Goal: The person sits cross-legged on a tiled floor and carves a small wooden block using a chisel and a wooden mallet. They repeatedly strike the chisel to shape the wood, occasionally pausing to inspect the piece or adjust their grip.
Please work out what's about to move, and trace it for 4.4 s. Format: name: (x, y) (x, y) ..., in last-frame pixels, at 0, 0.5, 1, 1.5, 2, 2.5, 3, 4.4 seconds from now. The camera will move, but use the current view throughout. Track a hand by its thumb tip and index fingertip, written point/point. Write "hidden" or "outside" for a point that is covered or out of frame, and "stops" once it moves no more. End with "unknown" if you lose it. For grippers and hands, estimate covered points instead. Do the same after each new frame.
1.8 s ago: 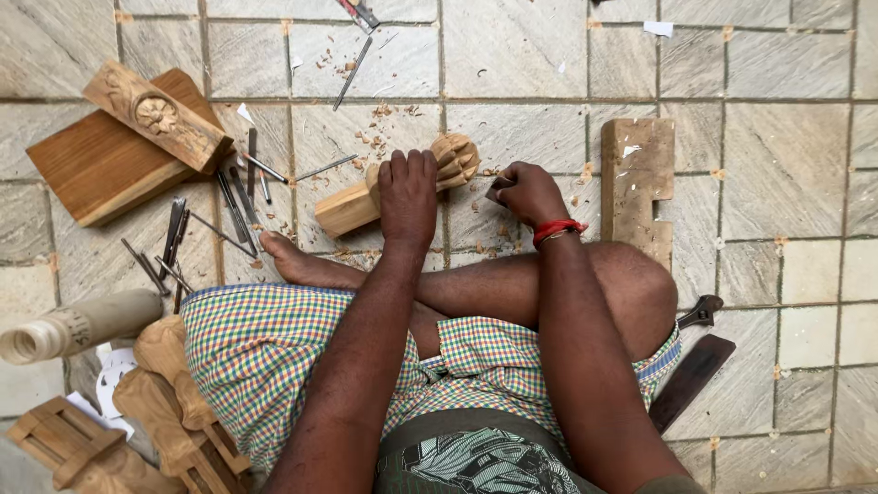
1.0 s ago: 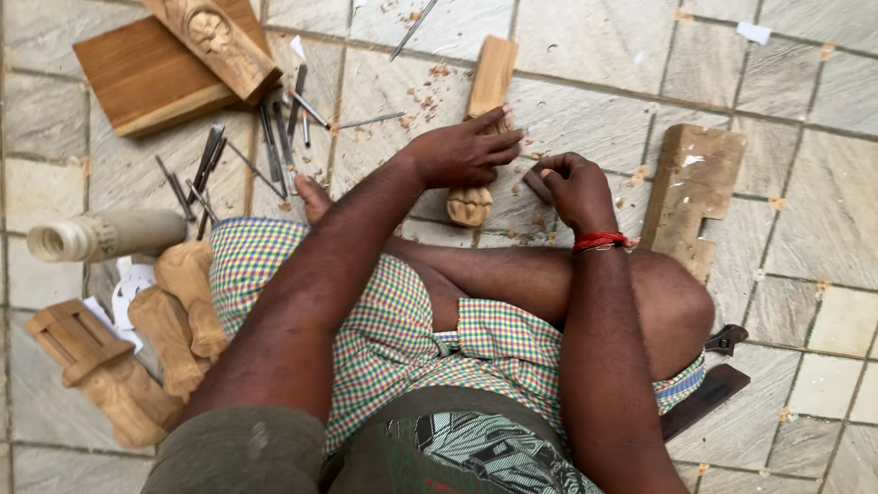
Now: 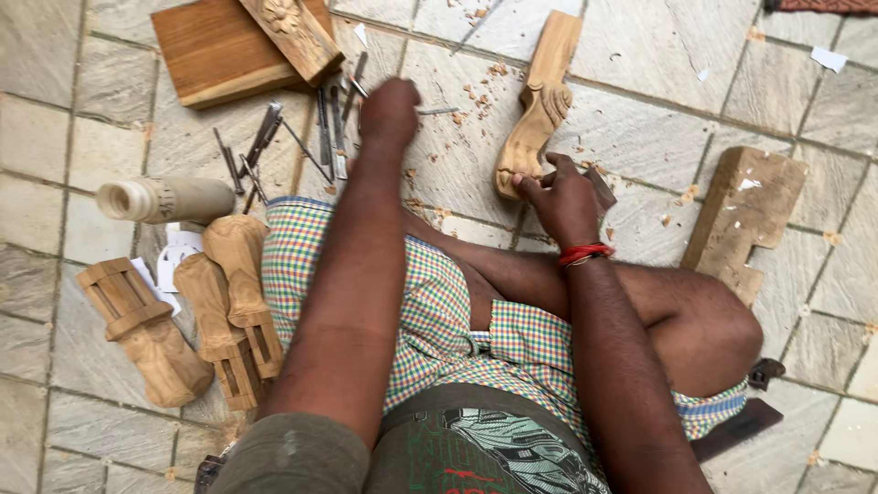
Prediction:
thin metal chisel: (432, 111) (445, 111) (473, 137) (510, 169) (539, 175) (542, 182) hidden hidden
dark wooden mallet bar: (735, 428) (735, 428) (726, 438) (719, 446) (790, 395) (699, 216) (610, 179) (600, 180)
left hand: (407, 106)/(412, 103) (428, 109)/(423, 106) (420, 102)/(413, 99) (493, 156)/(487, 163) (510, 165)/(507, 163) (512, 167)/(508, 171) (511, 176)/(503, 174) (506, 170)/(498, 161)
right hand: (517, 181)/(554, 156) (534, 167)/(550, 162) (778, 229)/(775, 210) (702, 428)/(755, 450) (771, 393)/(773, 392) (702, 255)/(736, 198) (622, 187)/(611, 157) (609, 200)/(612, 165)

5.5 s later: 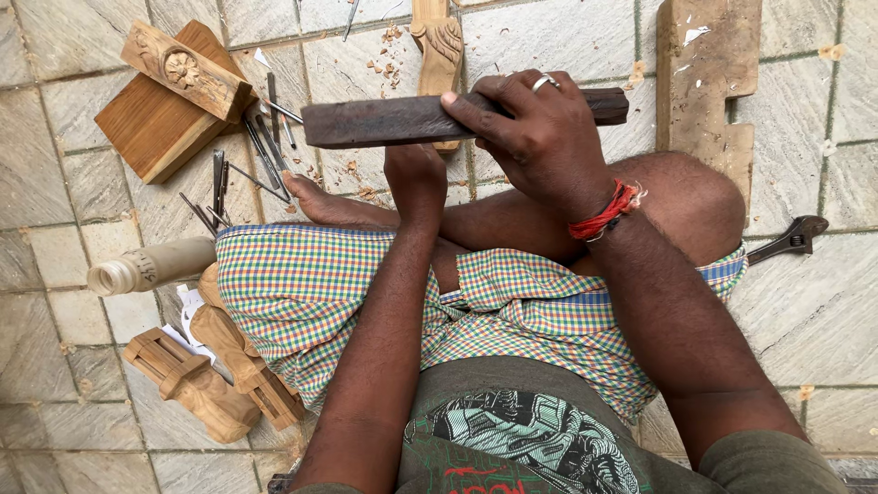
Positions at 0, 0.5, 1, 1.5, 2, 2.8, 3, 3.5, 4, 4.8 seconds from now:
thin metal chisel: hidden hidden (414, 135) hidden hidden hidden (402, 128) hidden hidden (398, 123)
dark wooden mallet bar: (466, 117) (480, 105) (488, 99) (474, 112) (476, 116) (473, 117) (476, 106) (466, 115) (468, 118) (475, 99)
right hand: (477, 135)/(448, 99) (486, 136)/(466, 86) (494, 135)/(485, 73) (485, 142)/(466, 91) (480, 132)/(452, 99) (485, 144)/(461, 97) (486, 141)/(472, 84) (483, 148)/(462, 94) (480, 146)/(458, 97) (491, 137)/(479, 79)

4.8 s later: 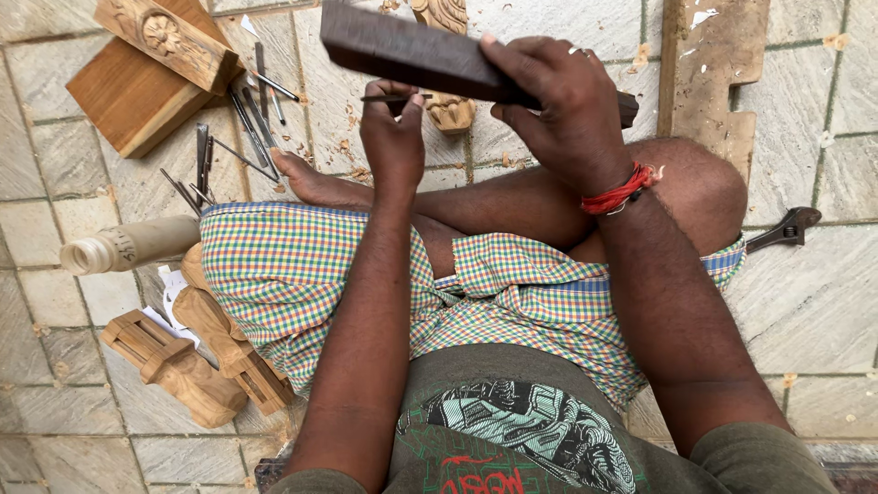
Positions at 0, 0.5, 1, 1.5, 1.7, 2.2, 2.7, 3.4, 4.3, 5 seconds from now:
thin metal chisel: (391, 97) (425, 102) (432, 136) (403, 125) (409, 121) (420, 110) hidden hidden (407, 120) (417, 116)
dark wooden mallet bar: (477, 71) (474, 75) (486, 70) (529, 44) (541, 42) (475, 76) (469, 92) (481, 93) (483, 83) (494, 75)
left hand: (421, 100)/(413, 94) (432, 105)/(419, 91) (441, 127)/(434, 124) (422, 118)/(416, 118) (431, 114)/(425, 117) (432, 116)/(425, 111) (437, 115)/(419, 110) (434, 114)/(423, 116) (426, 114)/(424, 116) (438, 115)/(432, 112)
right hand: (493, 113)/(484, 48) (492, 113)/(480, 50) (501, 103)/(491, 44) (525, 80)/(536, 13) (537, 73)/(548, 10) (497, 111)/(483, 54) (490, 121)/(462, 75) (490, 114)/(469, 80) (502, 116)/(483, 62) (513, 104)/(498, 54)

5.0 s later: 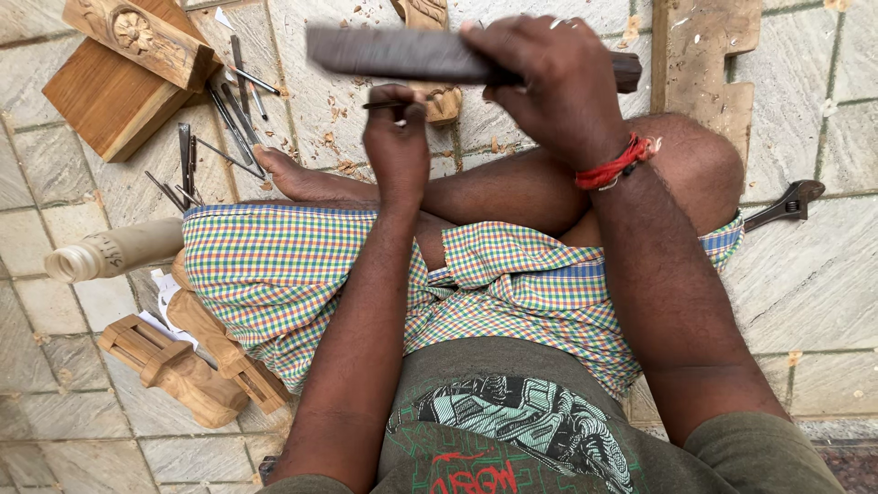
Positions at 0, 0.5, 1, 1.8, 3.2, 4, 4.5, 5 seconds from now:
carved wooden claw-foot leg: (427, 16) (427, 16) (427, 16) (439, 15) (466, 46) (475, 48) stops
thin metal chisel: (394, 104) (411, 124) (381, 113) (457, 117) (465, 101) (456, 104) (471, 98) (474, 101)
dark wooden mallet bar: (472, 59) outside outside outside stops
left hand: (415, 103)/(410, 100) (421, 124)/(409, 115) (386, 120)/(381, 114) (391, 45)/outside (439, 65)/(455, 11) (436, 65)/(454, 14) (439, 63)/(457, 12) (445, 57)/(455, 17)
right hand: (492, 90)/(475, 37) outside (563, 17)/outside (464, 118)/(457, 104) (458, 103)/(462, 96) (459, 113)/(466, 114) (465, 106)/(474, 104) (470, 105)/(476, 104)

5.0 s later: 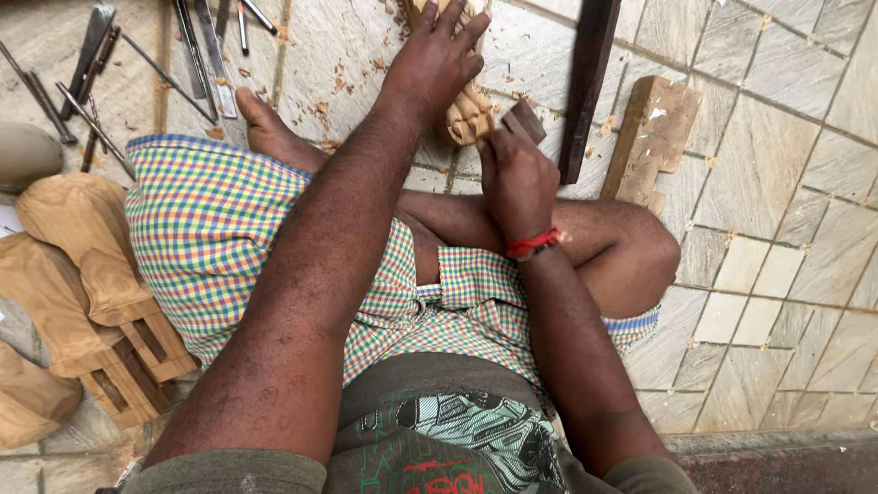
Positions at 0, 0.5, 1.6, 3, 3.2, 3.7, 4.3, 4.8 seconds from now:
carved wooden claw-foot leg: (460, 89) (460, 85) (450, 52) (445, 56) (441, 58) (429, 80) (449, 121) (442, 114)
thin metal chisel: (486, 136) (480, 132) (498, 132) (495, 125) (491, 122) (569, 122) (508, 139) (448, 90)
dark wooden mallet bar: (587, 80) (587, 80) (587, 80) (587, 80) (587, 80) (587, 80) (587, 80) (546, 102)
left hand: (438, 82)/(462, 54) (432, 90)/(467, 54) (437, 86)/(469, 57) (439, 94)/(462, 61) (436, 92)/(459, 60) (428, 76)/(431, 79) (488, 168)/(497, 140) (464, 108)/(449, 96)
right hand: (482, 138)/(485, 138) (480, 139)/(484, 138) (491, 134)/(496, 140) (492, 128)/(493, 128) (491, 129)/(493, 128) (570, 135)/(571, 121) (529, 142)/(530, 142) (521, 127)/(558, 118)

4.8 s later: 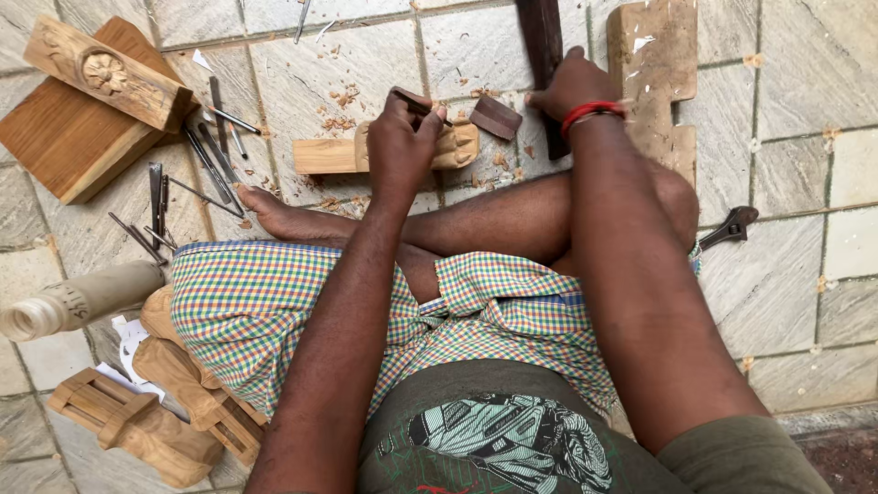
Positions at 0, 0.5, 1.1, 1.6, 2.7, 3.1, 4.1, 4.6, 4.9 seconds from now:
thin metal chisel: (418, 104) (429, 107) hidden hidden hidden (425, 115) (418, 119) (420, 131) (407, 107)
dark wooden mallet bar: (545, 58) (558, 64) (496, 90) (501, 91) (493, 93) (479, 75) (481, 81) (492, 92) (479, 69)
left hand: (439, 113)/(423, 108) (446, 117)/(431, 110) (447, 122)/(429, 127) (444, 124)/(427, 127) (440, 123)/(422, 129) (438, 120)/(424, 122) (434, 119)/(411, 137) (439, 129)/(420, 126) (433, 118)/(427, 117)
right hand: (531, 94)/(574, 64) (530, 49)/(539, 52) (514, 99)/(492, 65) (519, 101)/(497, 69) (513, 100)/(492, 70) (508, 101)/(506, 58) (510, 107)/(507, 60) (510, 112)/(498, 68) (508, 114)/(514, 52)

